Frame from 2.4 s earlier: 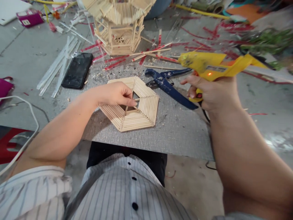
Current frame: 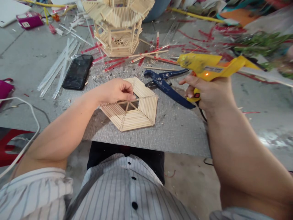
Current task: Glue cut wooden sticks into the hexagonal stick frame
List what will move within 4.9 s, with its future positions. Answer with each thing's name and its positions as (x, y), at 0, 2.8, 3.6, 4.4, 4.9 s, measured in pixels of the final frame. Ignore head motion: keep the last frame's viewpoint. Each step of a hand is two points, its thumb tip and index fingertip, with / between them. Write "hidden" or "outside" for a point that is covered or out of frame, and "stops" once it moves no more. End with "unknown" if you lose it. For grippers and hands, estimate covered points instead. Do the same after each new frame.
yellow hot glue gun: (207, 68) hidden (211, 79) stops
left hand: (133, 98)/(129, 100) (120, 82)/(121, 82) (112, 68)/(108, 80) (116, 77)/(114, 80) (126, 90)/(127, 81)

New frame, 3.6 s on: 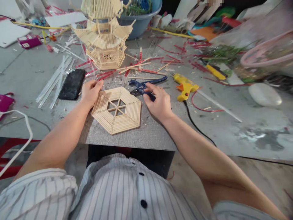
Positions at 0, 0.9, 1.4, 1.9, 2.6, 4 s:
left hand: (103, 81)/(100, 91) (107, 88)/(106, 91) (116, 99)/(117, 90) (112, 100)/(121, 93) (117, 97)/(122, 86) (112, 114)/(125, 89)
right hand: (145, 96)/(144, 85) (142, 98)/(141, 91) (139, 103)/(133, 100) (137, 104)/(132, 104) (140, 104)/(135, 102) (141, 103)/(137, 102)

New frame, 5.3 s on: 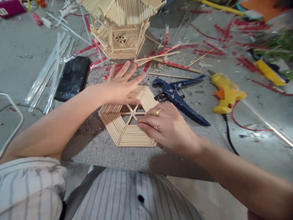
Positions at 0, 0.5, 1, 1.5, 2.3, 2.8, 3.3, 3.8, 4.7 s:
long wooden stick: (168, 76) (168, 76) (168, 76) (168, 76) (168, 76) (162, 74) (155, 85) (156, 103) (158, 94)
left hand: (141, 104)/(145, 74) (143, 106)/(147, 76) (141, 105)/(145, 76) (141, 105)/(144, 76) (132, 76)/(128, 83) (129, 75)/(125, 76) (135, 80)/(131, 85) (130, 87)/(128, 88) (141, 113)/(138, 117)
right hand: (140, 123)/(139, 126) (133, 122)/(134, 128) (136, 122)/(135, 129) (134, 120)/(135, 127) (179, 73)/(174, 74) (170, 73)/(164, 74) (168, 81)/(159, 84) (159, 100)/(153, 106) (152, 104)/(149, 108)

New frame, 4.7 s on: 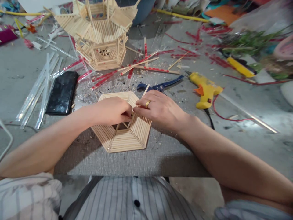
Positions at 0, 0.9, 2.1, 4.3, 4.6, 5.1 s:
hexagonal wooden stick frame: (122, 121) (122, 121) (122, 121) hidden (107, 113) (109, 114)
long wooden stick: (141, 99) (139, 99) (139, 102) (142, 90) (145, 88) (137, 104)
left hand: (128, 119)/(127, 122) (129, 122)/(125, 123) (94, 87)/(93, 87) unknown
right hand: (137, 109)/(137, 112) (136, 110)/(135, 111) (144, 100)/(138, 100) (148, 92)/(147, 93) (149, 90)/(146, 91) (138, 103)/(138, 104)

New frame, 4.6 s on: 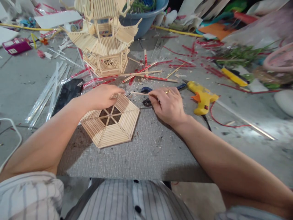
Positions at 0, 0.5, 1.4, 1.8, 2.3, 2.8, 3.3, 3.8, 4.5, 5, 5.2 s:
hexagonal wooden stick frame: (110, 117) (112, 118) (117, 124) stops
blue cutting pliers: (149, 95) (149, 95) (149, 95) (149, 95) (149, 95) (149, 95) (149, 95) (156, 87) (188, 55) (182, 60) (180, 68)
long wooden stick: (146, 94) (139, 109) (137, 110) (137, 109) (139, 108) (144, 79) (142, 71) (139, 66) (152, 74) (180, 93) (185, 87)
left hand: (115, 98)/(123, 92) (116, 98)/(111, 97) (122, 101)/(118, 101) (124, 97)/(120, 100) (134, 112)/(132, 110) (132, 97)/(130, 101) (129, 96)/(131, 93) (129, 93)/(129, 95) (133, 96)/(131, 97) (140, 105)/(141, 108) (142, 105)/(143, 107)
right hand: (150, 97)/(147, 97) (139, 108)/(139, 109) (138, 109)/(138, 111) (139, 110)/(137, 109) (141, 108)/(138, 108) (151, 96)/(150, 85) (158, 110)/(171, 106) (157, 97)/(160, 96) (168, 89)/(172, 88) (176, 80)/(149, 83) (174, 84)/(139, 86)

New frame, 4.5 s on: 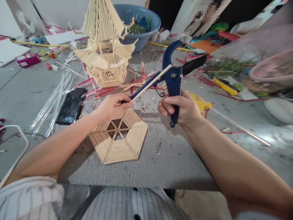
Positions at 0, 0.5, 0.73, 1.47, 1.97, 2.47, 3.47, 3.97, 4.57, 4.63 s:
blue cutting pliers: (172, 76) (170, 79) (166, 86) (159, 87) (150, 97) (183, 87) (165, 93) (165, 93) (172, 87) (178, 83)
long wooden stick: (149, 86) (174, 102) (178, 97) (135, 76) (136, 75) (146, 126) (144, 133) (145, 134) (142, 126) (143, 116)
left hand: (132, 104)/(131, 106) (139, 113)/(140, 115) (141, 113)/(142, 115) (131, 99)/(131, 101) (132, 100)/(130, 104) (125, 135)/(123, 138) (124, 137)/(123, 140) (122, 136)/(121, 142) (123, 134)/(121, 137) (124, 128)/(122, 131)
right hand: (163, 99)/(167, 97) (170, 91)/(147, 93) (168, 94)/(138, 96) (152, 104)/(154, 90) (150, 108)/(148, 90) (160, 102)/(171, 82) (156, 108)/(164, 85) (155, 107)/(161, 88) (157, 104)/(165, 83) (159, 102)/(168, 80)

